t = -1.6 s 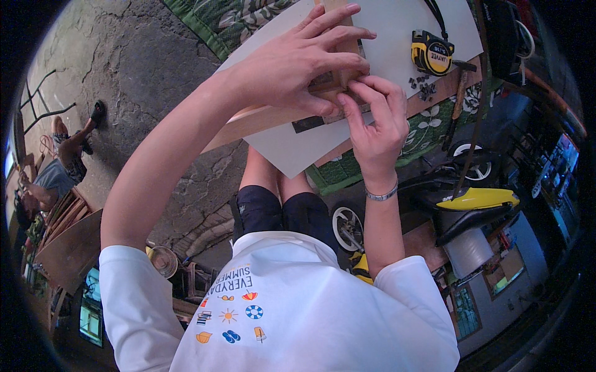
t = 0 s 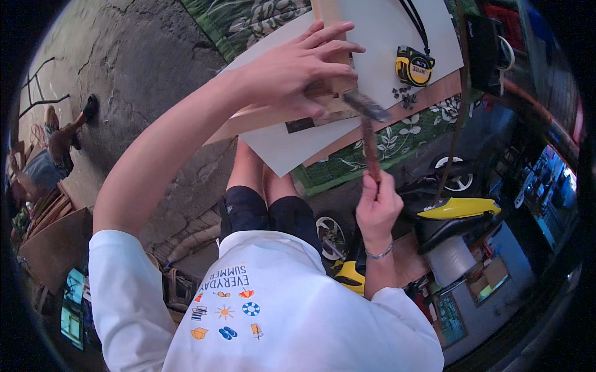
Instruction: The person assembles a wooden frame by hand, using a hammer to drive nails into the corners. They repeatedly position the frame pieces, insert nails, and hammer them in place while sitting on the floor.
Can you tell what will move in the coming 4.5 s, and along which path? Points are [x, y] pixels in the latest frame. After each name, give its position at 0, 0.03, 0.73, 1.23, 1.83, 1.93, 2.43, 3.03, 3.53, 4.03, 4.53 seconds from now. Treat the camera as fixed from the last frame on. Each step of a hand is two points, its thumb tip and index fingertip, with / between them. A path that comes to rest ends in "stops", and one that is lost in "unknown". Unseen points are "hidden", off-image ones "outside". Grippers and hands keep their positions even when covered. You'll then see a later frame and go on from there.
hammer with wooden handle: [369, 138] [380, 140] [404, 140] [370, 133] [444, 117] [440, 111] [440, 101] stops
L-shaped wooden frame piece: [339, 95] [339, 95] [340, 96] [339, 97] [337, 97] [334, 100] [327, 97] [330, 99] [336, 94] stops
left hand: [317, 107]/[354, 79] [317, 106]/[354, 78] [321, 105]/[354, 76] [318, 105]/[354, 76] [312, 109]/[334, 70] [309, 114]/[324, 81] [296, 115]/[319, 90] [267, 129]/[312, 101] [318, 116]/[330, 101] [333, 112]/[328, 106] [335, 114]/[334, 106]
right hand: [366, 177]/[371, 170] [372, 180]/[377, 173] [375, 170]/[380, 170] [365, 165]/[371, 170] [427, 137]/[430, 141] [425, 132]/[431, 136] [411, 111]/[416, 110] [353, 110]/[362, 108] [340, 109]/[349, 105] [339, 112]/[349, 107] [345, 111]/[348, 102]

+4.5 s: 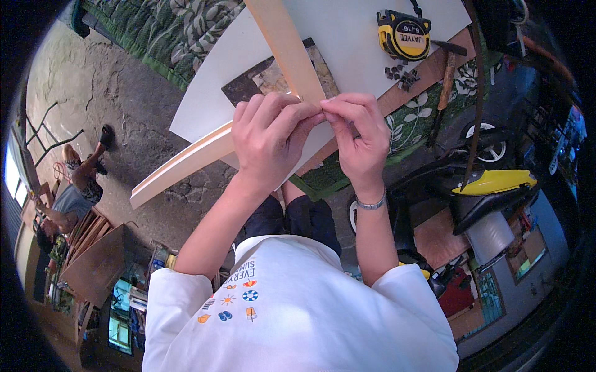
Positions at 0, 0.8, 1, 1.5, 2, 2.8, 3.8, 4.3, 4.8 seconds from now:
hammer with wooden handle: [449, 74] [449, 74] [447, 77] [481, 123] [365, 155] [382, 153] [414, 186] [363, 149] [352, 146]
left hand: [316, 117]/[310, 111] [309, 114]/[310, 110] [310, 114]/[311, 109] [311, 114]/[312, 110] [312, 115]/[313, 112] [316, 117]/[317, 108] [296, 127]/[312, 109] stops
right hand: [326, 112]/[325, 102] [413, 100]/[425, 96] [430, 108]/[448, 107] [450, 138]/[438, 142] [359, 186]/[365, 183] [368, 183]/[375, 180] [375, 195]/[380, 192] [370, 184]/[373, 185] [359, 179]/[369, 176]

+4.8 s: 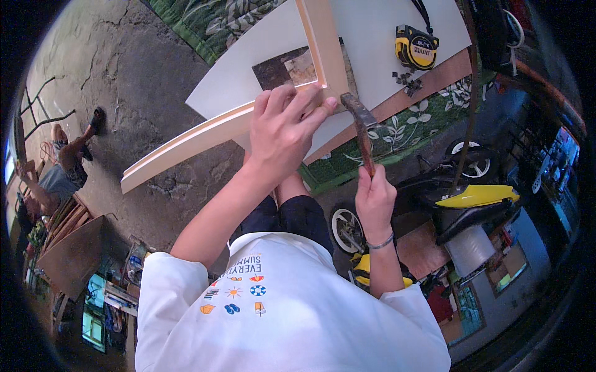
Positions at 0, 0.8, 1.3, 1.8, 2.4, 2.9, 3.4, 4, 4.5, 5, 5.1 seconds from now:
hammer with wooden handle: [364, 139] [387, 125] [398, 100] [398, 100] [398, 100] [398, 100] [398, 100] [388, 130] [399, 152] [377, 138] [375, 138]
small metal V-nail: hidden hidden [388, 70] [335, 104] [332, 101] [333, 92] stops
left hand: [314, 120]/[332, 101] [298, 119]/[346, 97] [315, 114]/[334, 103] [324, 110]/[328, 99] [324, 110]/[322, 99] [322, 105]/[325, 94] stops
right hand: [364, 174]/[372, 172] [384, 152]/[393, 149] [386, 78]/[393, 77] [338, 104]/[344, 101] [338, 101]/[339, 94] [337, 102]/[340, 91] [340, 101]/[343, 90] [381, 165]/[392, 163] [379, 180]/[380, 178] [369, 176]/[376, 173] [369, 176]/[376, 173]

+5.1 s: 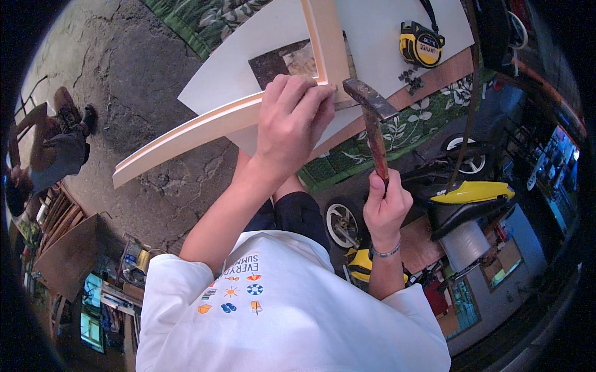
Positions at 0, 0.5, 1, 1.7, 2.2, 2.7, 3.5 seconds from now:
hammer with wooden handle: [375, 136] [367, 133] [394, 148] [400, 149] [400, 171] [405, 177] [374, 119]
left hand: [324, 100]/[328, 90] [325, 104]/[327, 93] [327, 102]/[329, 92] [312, 115]/[321, 100] [311, 114]/[323, 98] [313, 110]/[321, 102] [302, 116]/[333, 90]
right hand: [368, 174]/[374, 171] [366, 173]/[374, 170] [375, 174]/[381, 172] [382, 179]/[389, 174] [375, 176]/[378, 179] [368, 175]/[374, 176] [377, 148]/[388, 144]

